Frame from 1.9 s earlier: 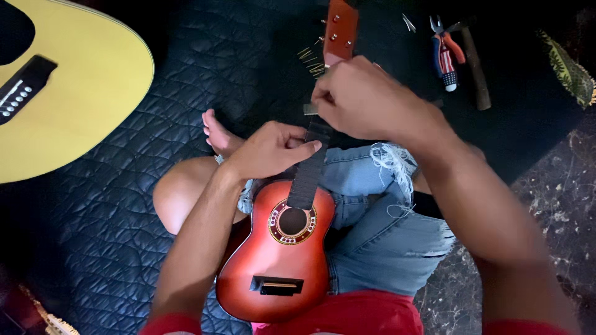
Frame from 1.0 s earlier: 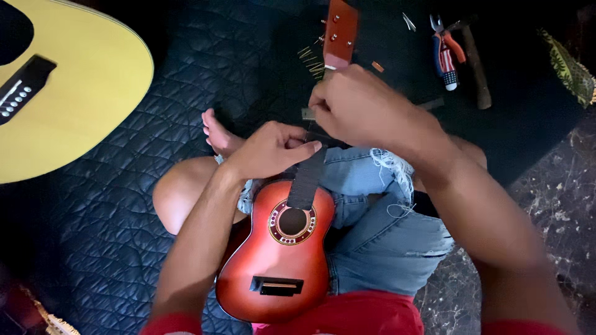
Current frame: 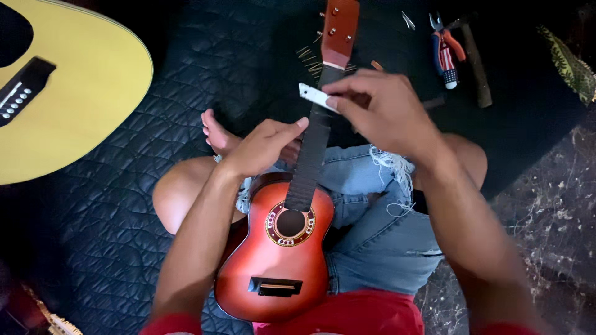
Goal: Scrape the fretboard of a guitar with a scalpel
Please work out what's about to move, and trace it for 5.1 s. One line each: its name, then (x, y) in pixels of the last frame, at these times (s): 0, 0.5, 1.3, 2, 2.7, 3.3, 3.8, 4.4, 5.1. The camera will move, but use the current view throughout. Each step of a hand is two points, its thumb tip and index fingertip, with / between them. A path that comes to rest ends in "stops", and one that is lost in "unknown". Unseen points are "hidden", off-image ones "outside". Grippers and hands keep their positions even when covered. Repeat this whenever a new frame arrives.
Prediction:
flat metal scalpel blade: (319, 97) (309, 131) (310, 126) (311, 145) (309, 143) (309, 144) (307, 138) (312, 127) (310, 129)
left hand: (306, 120)/(314, 150) (301, 136)/(311, 152) (298, 139)/(311, 146) (305, 146)/(316, 151) (311, 158)/(324, 148) (309, 149)/(314, 158) (307, 152)/(307, 163) (313, 142)/(298, 160) (314, 140)/(320, 146)
right hand: (332, 101)/(321, 90) (328, 143)/(316, 135) (331, 138)/(317, 130) (330, 162)/(316, 152) (332, 159)/(313, 153) (335, 159)/(313, 151) (332, 152)/(309, 147) (338, 135)/(320, 128) (336, 135)/(318, 128)

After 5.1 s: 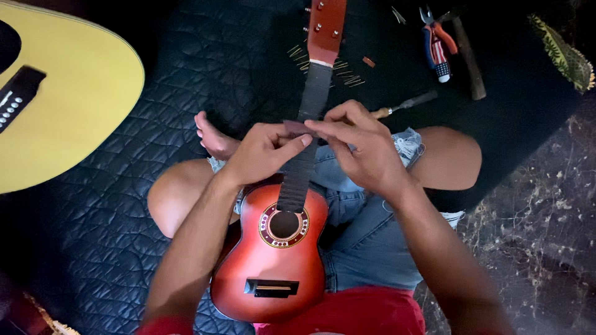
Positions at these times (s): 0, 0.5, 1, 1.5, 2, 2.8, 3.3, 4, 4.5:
small red guitar: (290, 206) (291, 206) (290, 206) (290, 207) (291, 206) (291, 206) (290, 205) (303, 188) (301, 190)
flat metal scalpel blade: (300, 128) (301, 129) (301, 129) (302, 130) (301, 128) (302, 124) (298, 128) (334, 104) (310, 95)
left hand: (306, 138)/(312, 144) (306, 147)/(295, 160) (305, 146)/(293, 161) (304, 146)/(293, 160) (308, 146)/(291, 161) (309, 147)/(293, 162) (311, 147)/(290, 163) (307, 111)/(301, 136) (302, 109)/(294, 140)
right hand: (327, 133)/(308, 126) (327, 131)/(308, 125) (327, 133)/(308, 126) (327, 136)/(307, 128) (328, 131)/(307, 123) (325, 125)/(305, 118) (323, 125)/(302, 118) (343, 111)/(340, 96) (323, 106)/(319, 85)

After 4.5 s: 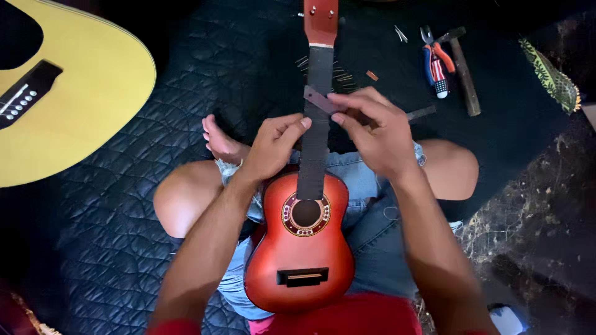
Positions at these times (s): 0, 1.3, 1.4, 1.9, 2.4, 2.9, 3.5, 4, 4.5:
flat metal scalpel blade: (323, 102) (314, 117) (313, 119) (311, 119) (312, 119) (313, 120) (312, 121) (311, 120) (312, 114)
left hand: (313, 116)/(304, 146) (316, 135)/(307, 150) stops
right hand: (335, 114)/(332, 93) (333, 119)/(319, 109) stops

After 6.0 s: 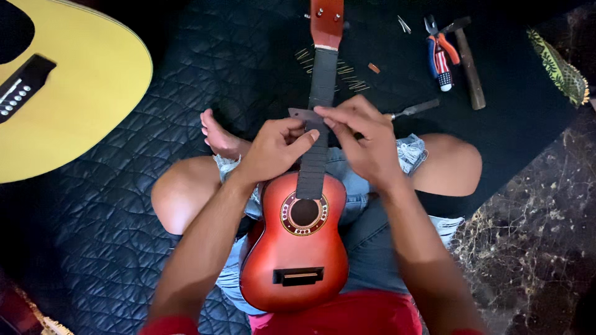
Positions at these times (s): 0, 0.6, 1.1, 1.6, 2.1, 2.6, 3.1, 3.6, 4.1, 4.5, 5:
flat metal scalpel blade: (308, 116) (319, 100) (312, 119) (312, 129) stops
left hand: (315, 135)/(304, 151) (314, 123)/(299, 143) (312, 128)/(309, 142) (316, 138)/(306, 146) stops
right hand: (329, 116)/(317, 107) (338, 109)/(333, 96) (330, 124)/(322, 117) (334, 137)/(322, 132) stops

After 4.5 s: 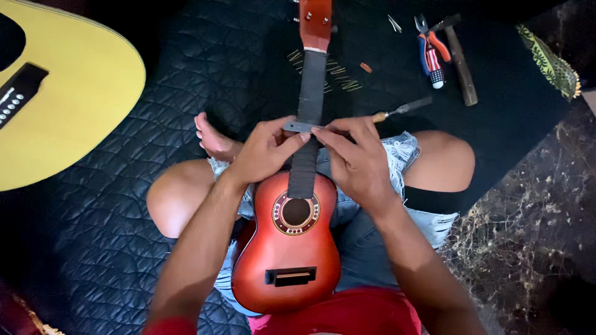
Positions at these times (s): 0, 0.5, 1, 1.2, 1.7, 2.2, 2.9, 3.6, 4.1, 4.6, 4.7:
flat metal scalpel blade: (304, 128) (304, 128) (315, 109) (303, 111) (302, 117) stops
left hand: (309, 134)/(302, 147) (309, 134)/(302, 146) (306, 134)/(300, 148) (306, 136)/(293, 151) stops
right hand: (327, 136)/(312, 132) (327, 135)/(313, 132) (338, 114)/(325, 105) (327, 114)/(309, 106) (327, 120)/(309, 109) (328, 122)/(309, 113) (325, 123)/(309, 116) (325, 122)/(311, 112) stops

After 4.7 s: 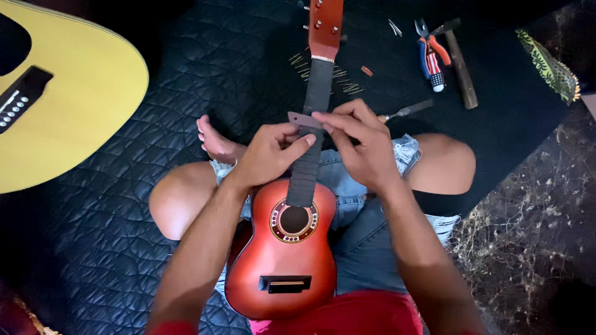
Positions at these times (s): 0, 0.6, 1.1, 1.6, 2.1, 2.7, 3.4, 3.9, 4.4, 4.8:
flat metal scalpel blade: (306, 120) (304, 121) (305, 122) (342, 117) (342, 109) (306, 139) (338, 126) (332, 120) (324, 93) (308, 82)
left hand: (310, 140)/(297, 156) (310, 140)/(293, 157) (310, 139)/(298, 157) (304, 125)/(299, 150) (305, 119)/(310, 143) (288, 121)/(302, 135) (311, 142)/(325, 140) (315, 136)/(330, 142) (307, 127)/(323, 129) (308, 135)/(321, 138)
right hand: (330, 123)/(315, 114) (332, 122)/(311, 115) (330, 123)/(311, 116) (355, 126)/(352, 110) (345, 131)/(349, 112) (328, 140)/(319, 138) (346, 138)/(346, 126) (342, 137)/(345, 118) (339, 105)/(337, 90) (322, 78)/(315, 64)

